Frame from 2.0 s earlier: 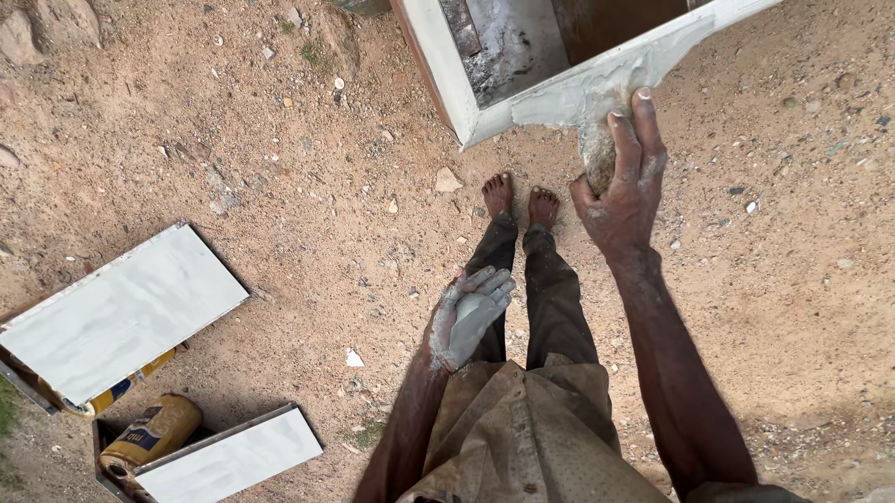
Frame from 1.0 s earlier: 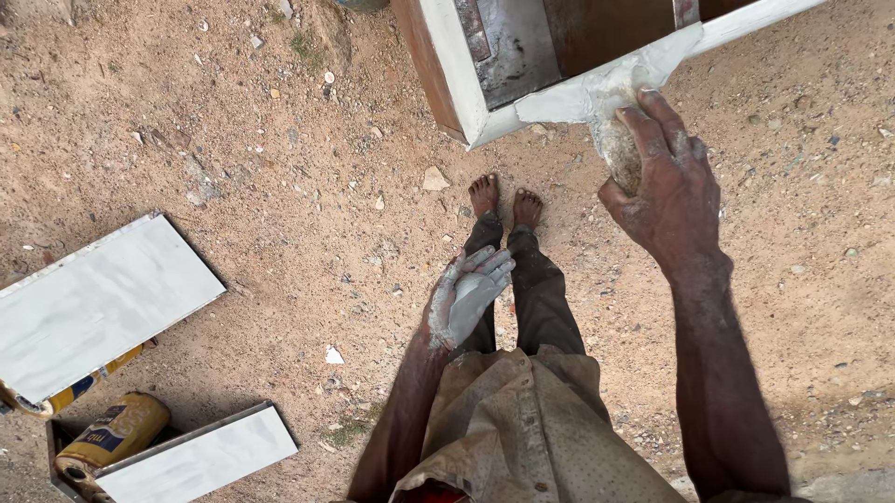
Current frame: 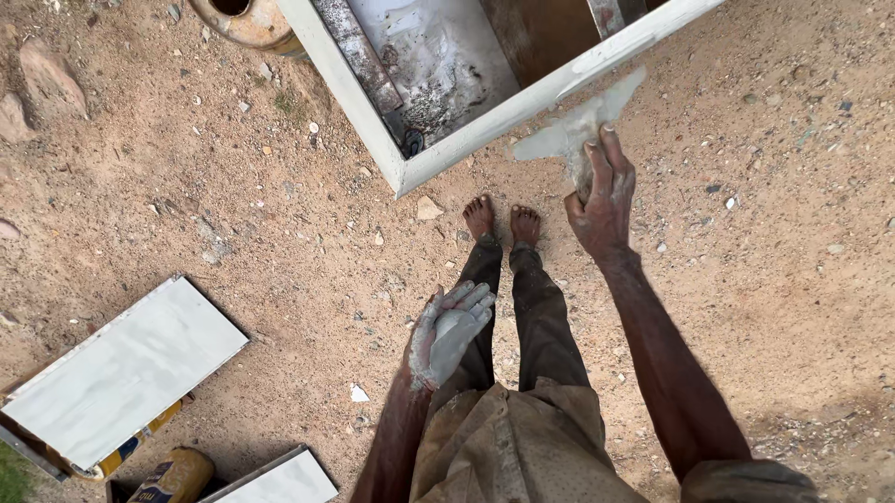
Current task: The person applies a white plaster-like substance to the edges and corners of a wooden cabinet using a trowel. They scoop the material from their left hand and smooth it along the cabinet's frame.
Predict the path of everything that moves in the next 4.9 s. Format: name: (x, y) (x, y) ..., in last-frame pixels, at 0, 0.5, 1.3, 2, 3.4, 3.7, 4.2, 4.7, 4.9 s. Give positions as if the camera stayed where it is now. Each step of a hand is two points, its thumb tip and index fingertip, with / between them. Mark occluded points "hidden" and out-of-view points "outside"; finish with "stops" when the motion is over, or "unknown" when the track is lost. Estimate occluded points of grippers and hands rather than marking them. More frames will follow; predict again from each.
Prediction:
wide plaster-coated trowel: (580, 133) (575, 126) (596, 123) (608, 81) (597, 101) (672, 96) (620, 103) (617, 113) (669, 71)
left hand: (434, 290)/(472, 283) (451, 285)/(488, 276) (451, 286)/(489, 279) (466, 271)/(504, 264) (458, 265)/(498, 257) (471, 267)/(514, 260) (466, 273)/(504, 270) (485, 253)/(524, 260) (495, 247)/(532, 253)
right hand: (584, 178)/(598, 131) (567, 181)/(585, 133) (583, 182)/(607, 143) (633, 171)/(635, 93) (612, 199)/(611, 131) (654, 174)/(686, 106) (610, 143)/(641, 97) (623, 169)/(636, 113) (670, 159)/(688, 91)

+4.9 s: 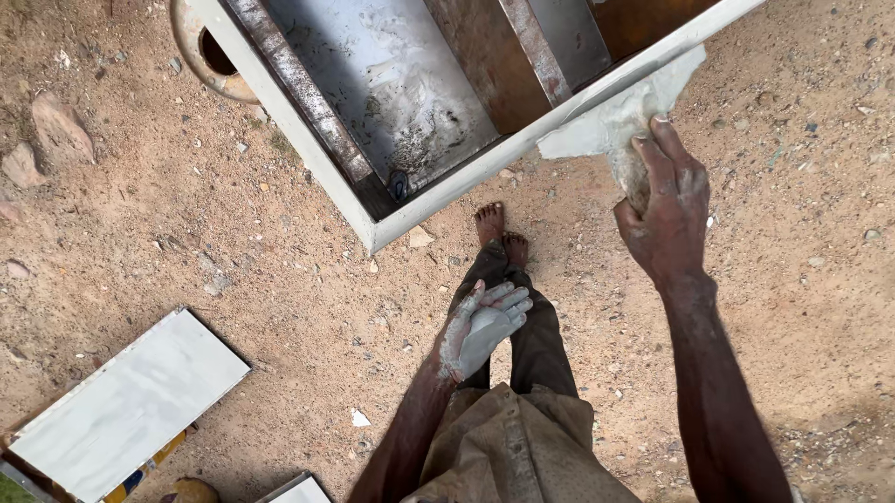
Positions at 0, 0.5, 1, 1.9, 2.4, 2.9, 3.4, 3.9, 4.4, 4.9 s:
wide plaster-coated trowel: (624, 123) (613, 110) (619, 118) (773, 80) (508, 212) (553, 323) (670, 265) (731, 216) (457, 205) (453, 201)
left hand: (477, 284)/(513, 287) (465, 280)/(503, 282) (471, 276)/(510, 276) (466, 274)/(506, 275) (428, 306)/(466, 292) (375, 263)/(439, 227) (402, 271)/(462, 205) (449, 298)/(517, 244) (360, 366)/(397, 324) (344, 363)/(385, 324)
right hand: (632, 200)/(640, 142) (639, 188)/(639, 118) (642, 199)/(646, 134) (760, 132)/(762, 80) (518, 262)/(504, 224) (539, 394)/(524, 317) (681, 340)/(673, 264) (795, 266)/(740, 215) (488, 279)/(472, 211) (481, 274)/(468, 209)

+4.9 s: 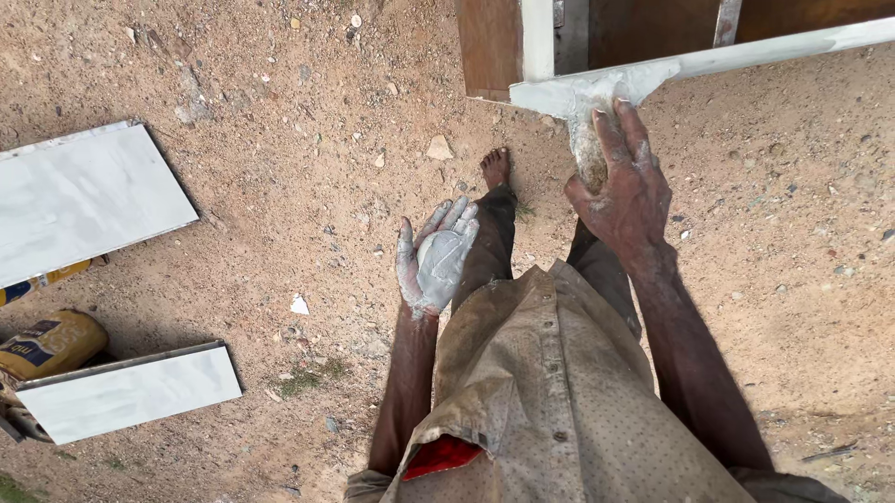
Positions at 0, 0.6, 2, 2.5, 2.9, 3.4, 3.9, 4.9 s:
wide plaster-coated trowel: (592, 102) (576, 203) (756, 100) (763, 116) (694, 125) (797, 71) (783, 76) (745, 143)
left hand: (399, 221)/(449, 201) (417, 212)/(465, 191) (547, 203)/(567, 209) (558, 203)/(577, 214) (565, 201)/(585, 213) (582, 198)/(604, 207) (578, 192)/(596, 205) (601, 187)/(626, 194)
right hand: (576, 183)/(605, 115) (571, 237)/(585, 186) (704, 140)/(765, 113) (701, 144)/(764, 126) (678, 175)/(713, 130) (767, 158)/(813, 88) (751, 164)/(792, 102) (719, 195)/(756, 145)

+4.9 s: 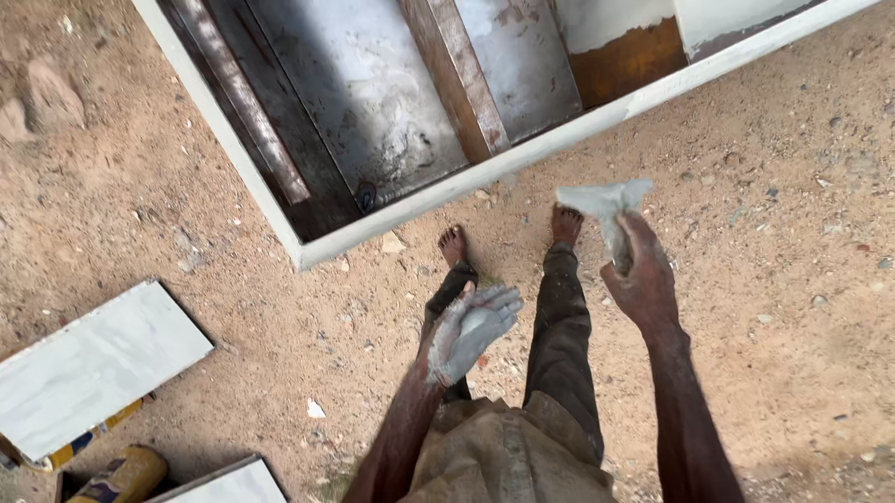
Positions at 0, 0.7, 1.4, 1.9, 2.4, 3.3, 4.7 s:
wide plaster-coated trowel: (607, 205) (612, 161) (635, 159) (612, 172) (637, 122) (592, 305) (686, 109)
left hand: (463, 289)/(505, 283) (475, 305)/(508, 304) (486, 298)/(516, 299) (496, 295)/(529, 293) (495, 291)/(529, 286) (584, 179)/(619, 191) (536, 266)/(566, 268)
right hand: (604, 261)/(617, 206) (592, 196)/(620, 160) (612, 215)/(641, 176) (618, 232)/(626, 177) (647, 208)/(651, 135) (628, 364)/(612, 310) (698, 199)/(705, 123)

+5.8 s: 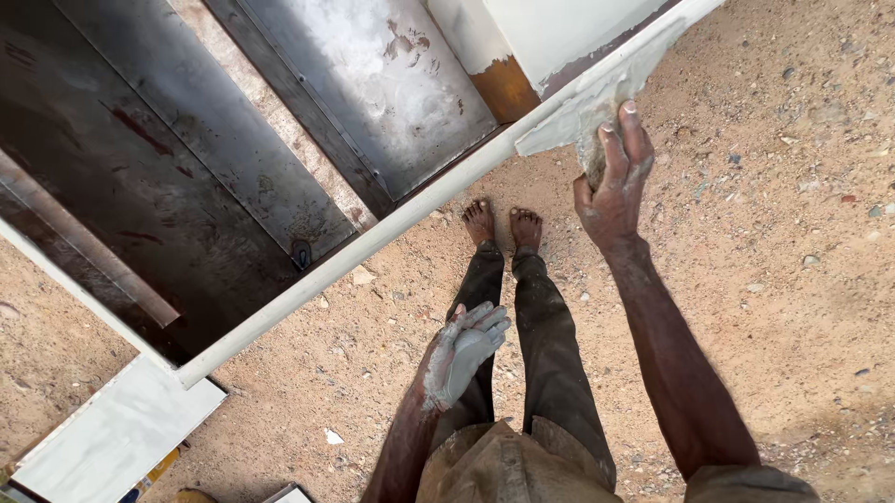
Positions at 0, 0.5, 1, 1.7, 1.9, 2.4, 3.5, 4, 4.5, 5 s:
wide plaster-coated trowel: (598, 109) (594, 115) (616, 99) (595, 197) (654, 137) (635, 88) (660, 63) (638, 150) (658, 64) (687, 172)
left hand: (456, 312)/(489, 306) (473, 302)/(510, 303) (474, 298)/(514, 290) (476, 293)/(514, 287) (479, 290)/(514, 283) (471, 291)/(507, 291) (501, 281)/(535, 277) (501, 281)/(536, 276) (494, 279)/(529, 274) (483, 252)/(514, 229)
right hand: (585, 155)/(607, 107) (594, 187)/(606, 137) (647, 195)/(638, 130) (627, 234)/(619, 177) (647, 211)/(663, 152) (621, 138)/(636, 86) (695, 155)/(687, 73) (667, 207)/(659, 146) (685, 154)/(680, 77) (689, 221)/(697, 174)

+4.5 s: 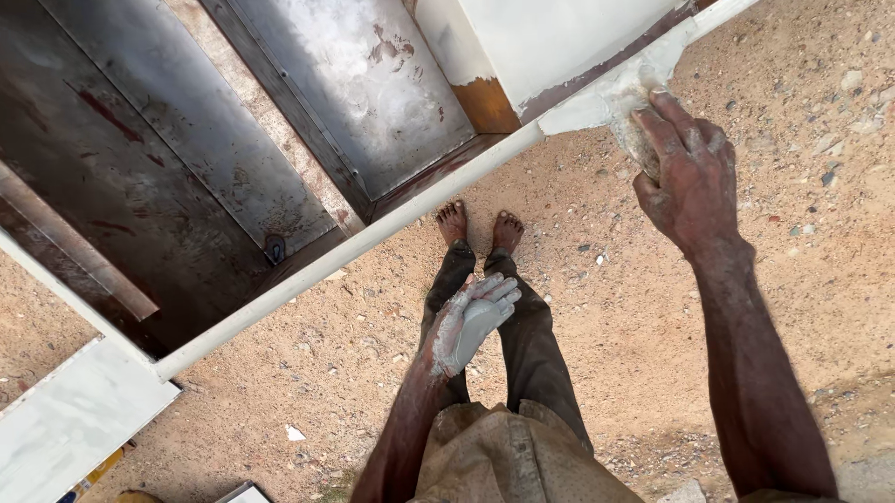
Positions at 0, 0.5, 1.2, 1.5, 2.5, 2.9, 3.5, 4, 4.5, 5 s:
wide plaster-coated trowel: (622, 99) (642, 195) (548, 301) (423, 263) (709, 233) (714, 143) (619, 101) (620, 202) (626, 298) (693, 109)
left hand: (468, 283)/(500, 279) (459, 258)/(488, 237) (386, 292)/(448, 240) (355, 339)/(399, 303) (531, 236)/(598, 194) (484, 276)/(536, 235) (470, 300)/(513, 268) (484, 288)/(528, 260) (561, 175)/(602, 171) (533, 268)/(556, 259)
right hand: (641, 180)/(639, 112) (642, 239)/(650, 197) (581, 364)/(557, 307) (499, 306)/(446, 257) (757, 280)/(719, 250) (719, 208)/(722, 139) (626, 177)/(627, 102) (625, 253)/(620, 191) (680, 346)/(645, 300) (679, 174)/(711, 113)

